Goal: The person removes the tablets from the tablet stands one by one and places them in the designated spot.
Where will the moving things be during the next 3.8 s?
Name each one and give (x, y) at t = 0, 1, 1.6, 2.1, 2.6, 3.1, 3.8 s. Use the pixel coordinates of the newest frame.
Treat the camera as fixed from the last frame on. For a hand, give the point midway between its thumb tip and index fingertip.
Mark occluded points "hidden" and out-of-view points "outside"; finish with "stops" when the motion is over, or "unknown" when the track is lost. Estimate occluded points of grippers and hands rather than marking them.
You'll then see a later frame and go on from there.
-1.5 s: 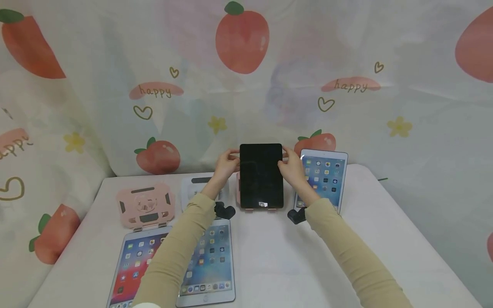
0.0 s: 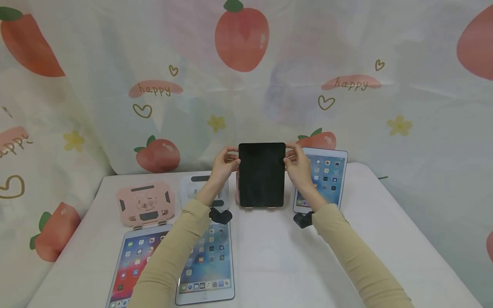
black tablet: (262, 175) (264, 177) (268, 187) (272, 204) (273, 218) (274, 228) (269, 236)
left hand: (249, 155) (250, 157) (252, 167) (254, 182) (256, 193) (256, 202) (252, 207)
right hand: (294, 151) (298, 155) (304, 164) (307, 177) (308, 189) (308, 197) (302, 204)

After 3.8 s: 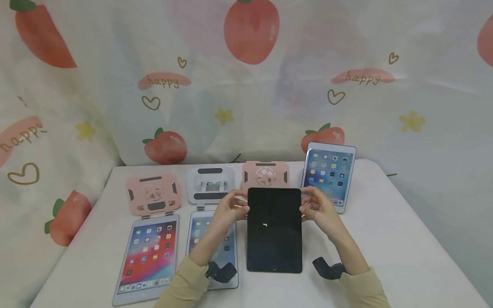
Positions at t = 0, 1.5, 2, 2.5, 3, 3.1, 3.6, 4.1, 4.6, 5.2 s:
black tablet: (274, 230) (271, 241) stops
left hand: (257, 202) (256, 211) (257, 214) (256, 213) (256, 213) (256, 212) (256, 210) (259, 208) (274, 210) (293, 200)
right hand: (308, 199) (299, 208) (299, 214) (299, 215) (299, 214) (299, 214) (299, 213) (300, 212) (310, 206) (330, 195)

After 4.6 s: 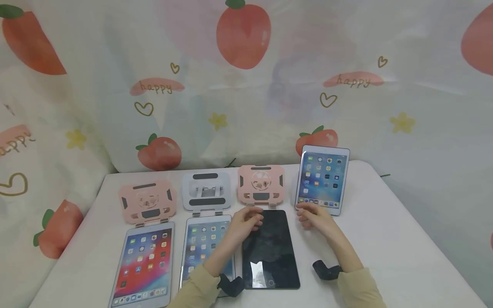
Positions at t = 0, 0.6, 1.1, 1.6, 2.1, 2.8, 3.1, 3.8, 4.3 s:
left hand: (270, 213) (290, 202) (300, 193) (302, 183) (305, 177) (306, 175) (306, 176) (308, 179) (308, 180)
right hand: (307, 208) (325, 197) (346, 189) (356, 179) (358, 178) (356, 176) (356, 176) (357, 178) (356, 180)

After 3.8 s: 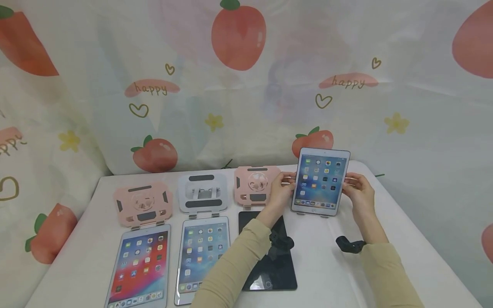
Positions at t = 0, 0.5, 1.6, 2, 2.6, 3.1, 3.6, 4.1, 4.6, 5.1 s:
white tablet with blue screen: (320, 181) (321, 182) (322, 187) (323, 195) (323, 209) (326, 221) (328, 232) (332, 242) (332, 250) (333, 255)
left hand: (304, 180) (304, 181) (304, 186) (304, 192) (305, 205) (306, 219) (309, 227) (313, 235) (314, 241) (316, 245)
right hand: (352, 179) (352, 180) (355, 183) (356, 189) (357, 201) (358, 211) (359, 222) (363, 230) (362, 237) (361, 242)

